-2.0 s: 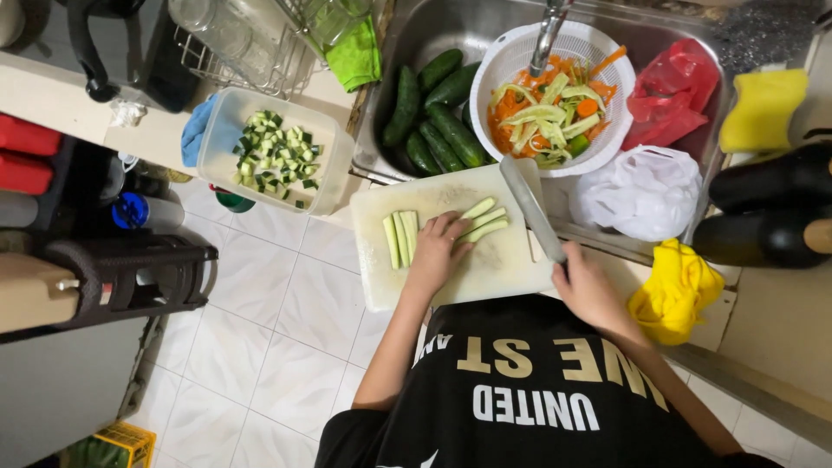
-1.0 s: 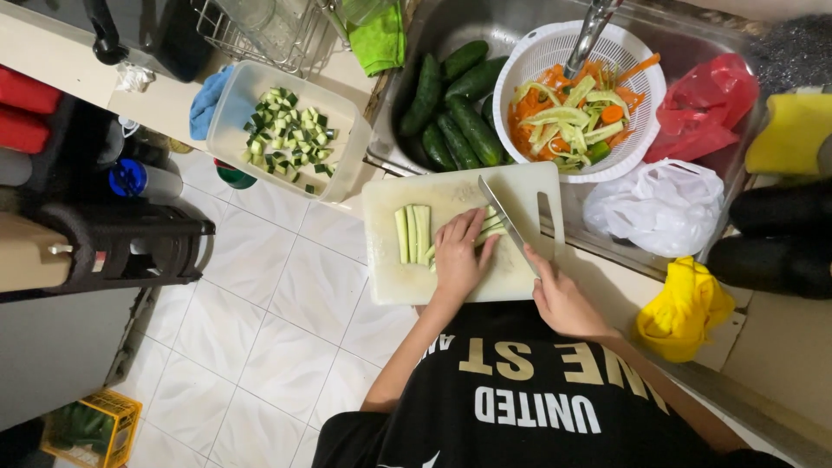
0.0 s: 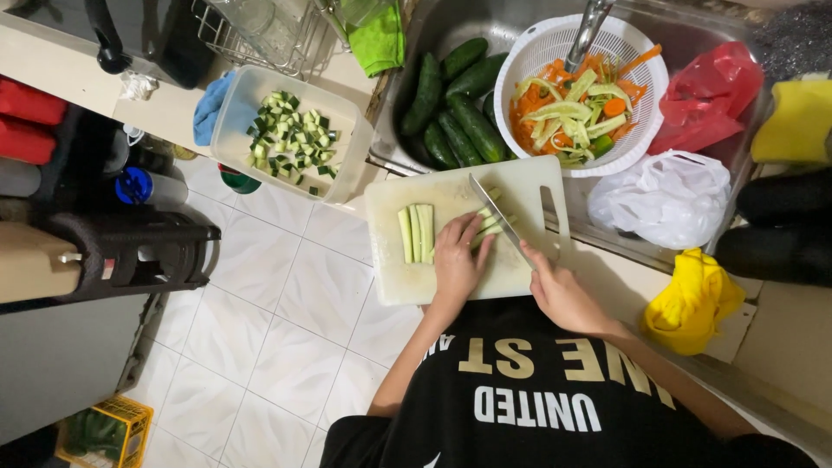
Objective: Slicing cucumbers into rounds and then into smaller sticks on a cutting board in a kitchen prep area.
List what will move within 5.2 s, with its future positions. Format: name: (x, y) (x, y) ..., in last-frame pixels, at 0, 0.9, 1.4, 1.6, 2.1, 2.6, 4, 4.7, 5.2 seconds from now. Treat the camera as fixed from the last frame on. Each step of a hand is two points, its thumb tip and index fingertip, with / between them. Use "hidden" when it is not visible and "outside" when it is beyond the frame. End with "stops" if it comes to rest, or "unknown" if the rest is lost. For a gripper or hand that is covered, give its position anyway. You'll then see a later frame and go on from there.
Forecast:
kitchen knife with black handle: (504, 225) (493, 224) (476, 219) (485, 220) (537, 239) (565, 241) (315, 152) (524, 236) (546, 241)
bunch of thin cucumber sticks: (484, 226) (477, 232) (473, 239) (459, 240) (460, 246) stops
handful of diced cucumber: (502, 208) (502, 208) (502, 208) (502, 208) (500, 200) (498, 209) (250, 146) hidden hidden
left hand: (493, 235)/(482, 217) (487, 239)/(476, 222) (485, 243)/(478, 229) (475, 236)/(464, 223) (514, 224)/(515, 215) (487, 226)/(477, 195) (277, 153)/(266, 129) (459, 237)/(464, 232) (485, 205)/(482, 188)
right hand: (534, 281)/(521, 252) (526, 279)/(511, 251) (512, 268)/(493, 238) (520, 267)/(503, 242) (559, 279)/(554, 259) (596, 280)/(593, 260) (353, 193)/(341, 163) (530, 285)/(545, 261) (548, 294)/(567, 273)

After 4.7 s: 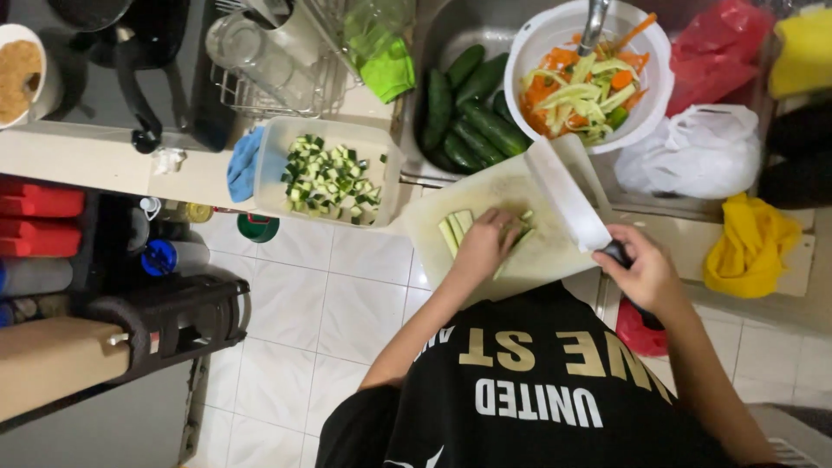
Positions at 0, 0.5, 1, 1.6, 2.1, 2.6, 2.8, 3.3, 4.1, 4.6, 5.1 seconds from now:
kitchen knife with black handle: (578, 214) (600, 215) (578, 230) (539, 235) (529, 231) (518, 225) (546, 197) (623, 121) (549, 215) (528, 208) (534, 209)
bunch of thin cucumber sticks: (515, 244) (515, 244) (515, 244) (515, 238) (510, 241) (508, 236) (508, 235) (501, 222) (519, 216) (514, 218) (513, 224)
left hand: (516, 230)/(519, 224) (525, 196)/(518, 181) (387, 158)/(389, 152) (535, 250)/(527, 242) (523, 243)/(519, 244) (519, 246)/(519, 244) (519, 248)/(520, 245) (516, 235)/(513, 231) (532, 227)/(526, 216) (528, 225)/(521, 224) (531, 233)/(515, 221)
right hand: (597, 260)/(604, 234) (615, 264)/(630, 240) (597, 278)/(609, 268) (573, 284)/(561, 258) (569, 285)/(548, 250) (571, 260)/(542, 233) (606, 189)/(594, 162) (626, 157)/(639, 118) (578, 266)/(563, 231) (562, 258)/(546, 227) (566, 262)/(557, 237)

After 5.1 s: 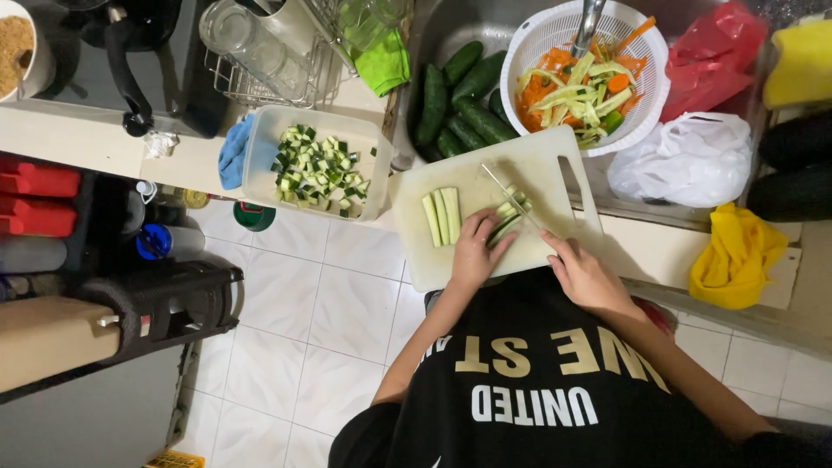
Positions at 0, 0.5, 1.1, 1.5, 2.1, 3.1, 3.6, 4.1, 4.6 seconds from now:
kitchen knife with black handle: (520, 209) (511, 218) (506, 223) (500, 224) (496, 233) (525, 252) (533, 260) (550, 232) (558, 252)
bunch of thin cucumber sticks: (502, 224) (493, 226) (488, 232) (486, 237) (481, 237) (495, 246) (497, 243) hidden hidden
left hand: (515, 233)/(500, 220) (507, 227)/(498, 226) (502, 236)/(490, 229) (501, 236)/(489, 231) (493, 247)/(482, 238) (502, 251)/(499, 248) (503, 251)/(501, 248) (478, 245)/(480, 231) (540, 225)/(537, 220)
right hand: (550, 263)/(541, 238) (540, 269)/(533, 246) (536, 273)/(532, 252) (530, 270)/(522, 244) (530, 278)/(522, 258) (566, 300)/(557, 277) (579, 308)/(562, 284) (585, 285)/(579, 260) (590, 296)/(590, 271)

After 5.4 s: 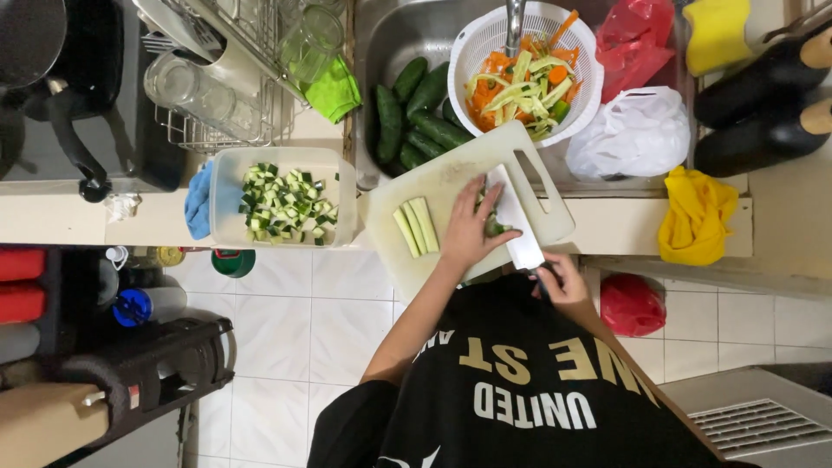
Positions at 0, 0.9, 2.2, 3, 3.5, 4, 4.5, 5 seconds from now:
kitchen knife with black handle: (519, 231) (355, 231) (511, 217) (510, 247) (520, 227) (546, 199) (554, 190) (462, 222)
bunch of pale cucumber sticks: (416, 226) hidden (433, 206) stops
handful of diced cucumber: (490, 214) (300, 192) hidden hidden hidden hidden hidden hidden
left hand: (525, 237)/(503, 183) (297, 181)/(292, 181) (432, 230)/(437, 206) (459, 245)/(460, 240) (379, 223)/(387, 212) (469, 222)/(469, 219) (448, 149)/(454, 130) (433, 223)/(421, 203)
right hand: (544, 270)/(543, 252) (392, 249)/(381, 229) (535, 261)/(538, 236) (550, 284)/(542, 258) (557, 272)/(553, 247) (579, 253)/(580, 226) (582, 247)/(586, 211) (489, 269)/(482, 239)

